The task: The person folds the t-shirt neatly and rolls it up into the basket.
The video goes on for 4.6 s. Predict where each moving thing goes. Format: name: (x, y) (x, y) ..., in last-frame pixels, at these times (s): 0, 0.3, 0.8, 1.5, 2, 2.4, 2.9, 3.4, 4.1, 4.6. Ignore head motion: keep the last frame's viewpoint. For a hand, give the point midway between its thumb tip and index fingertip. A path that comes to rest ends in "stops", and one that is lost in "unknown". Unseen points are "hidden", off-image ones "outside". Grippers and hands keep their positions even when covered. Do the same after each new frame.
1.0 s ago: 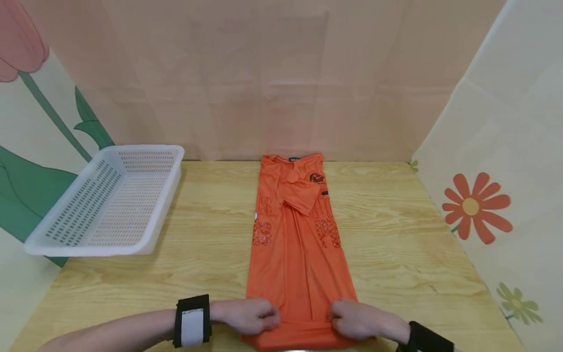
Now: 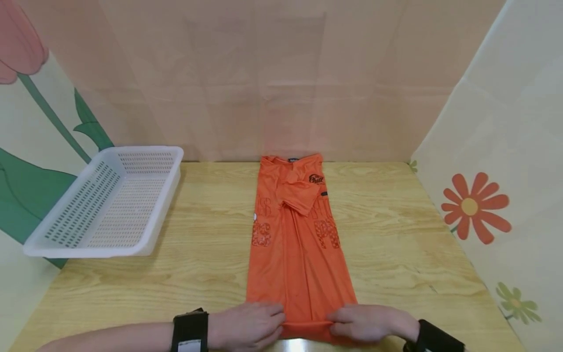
orange t-shirt: (298, 251) (298, 251) (297, 247) (297, 246) (297, 246) (297, 246) (297, 246) (296, 242) stops
left hand: (296, 334) (294, 336) (294, 317) (293, 315) (293, 312) (294, 314) (291, 315) (288, 311) (287, 308) (288, 305)
right hand: (345, 331) (349, 325) (333, 322) (343, 319) (341, 313) (339, 308) (330, 319) (338, 313) (333, 302) (346, 305)

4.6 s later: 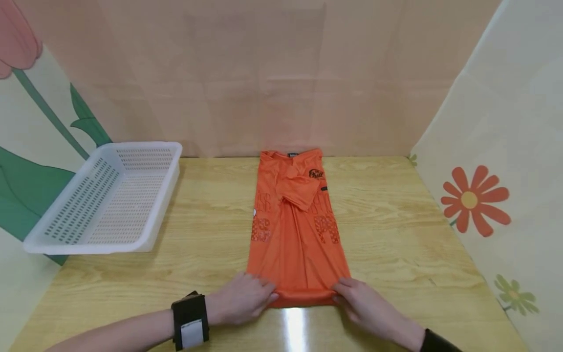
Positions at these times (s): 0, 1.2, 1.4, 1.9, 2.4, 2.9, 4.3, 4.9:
left hand: (289, 300) (286, 295) (294, 297) (289, 291) (282, 295) (289, 295) (289, 284) (294, 283)
right hand: (346, 299) (345, 295) (344, 292) (339, 289) (338, 296) (337, 295) (326, 281) (330, 287)

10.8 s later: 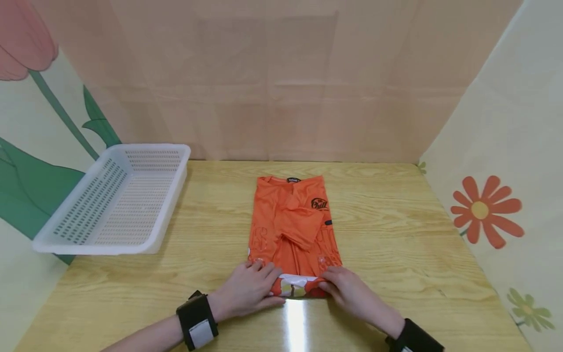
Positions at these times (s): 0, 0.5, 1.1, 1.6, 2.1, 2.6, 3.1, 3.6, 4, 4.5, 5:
left hand: (296, 286) (293, 286) (295, 286) (292, 285) (291, 286) (293, 284) (289, 282) (289, 286) (286, 286) (287, 281) (286, 273)
right hand: (333, 286) (328, 282) (329, 286) (329, 284) (331, 285) (331, 284) (327, 281) (328, 287) (325, 282) (325, 278) (329, 275)

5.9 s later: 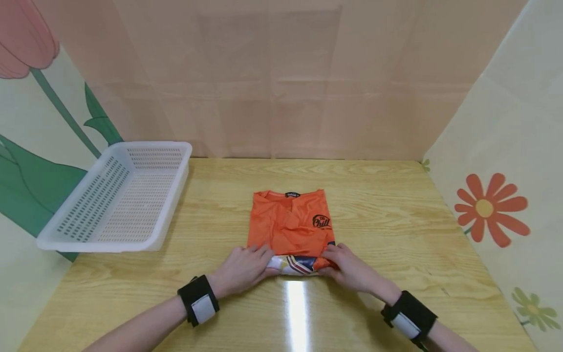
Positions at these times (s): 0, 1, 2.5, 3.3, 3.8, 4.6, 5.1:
left hand: (289, 267) (286, 264) (290, 260) (291, 257) stops
right hand: (333, 270) (330, 261) (322, 260) (320, 260) (319, 258) (321, 258) (318, 251)

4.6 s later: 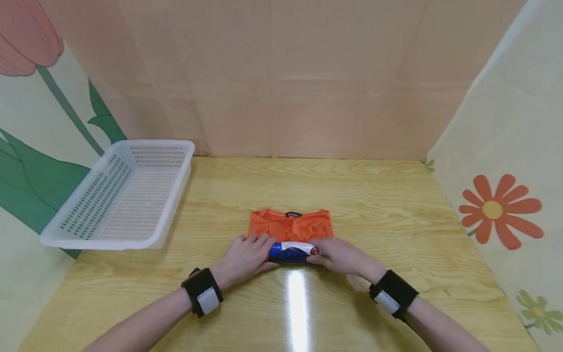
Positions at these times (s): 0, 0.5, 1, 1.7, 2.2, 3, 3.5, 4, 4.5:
orange t-shirt: (291, 238) (290, 239) (290, 240) (288, 246) (289, 248) (289, 248) (287, 249) (284, 250) (280, 253)
right hand: (323, 259) (319, 251) (319, 252) (318, 252) (318, 253) (316, 247) (312, 247) (312, 245) (313, 238)

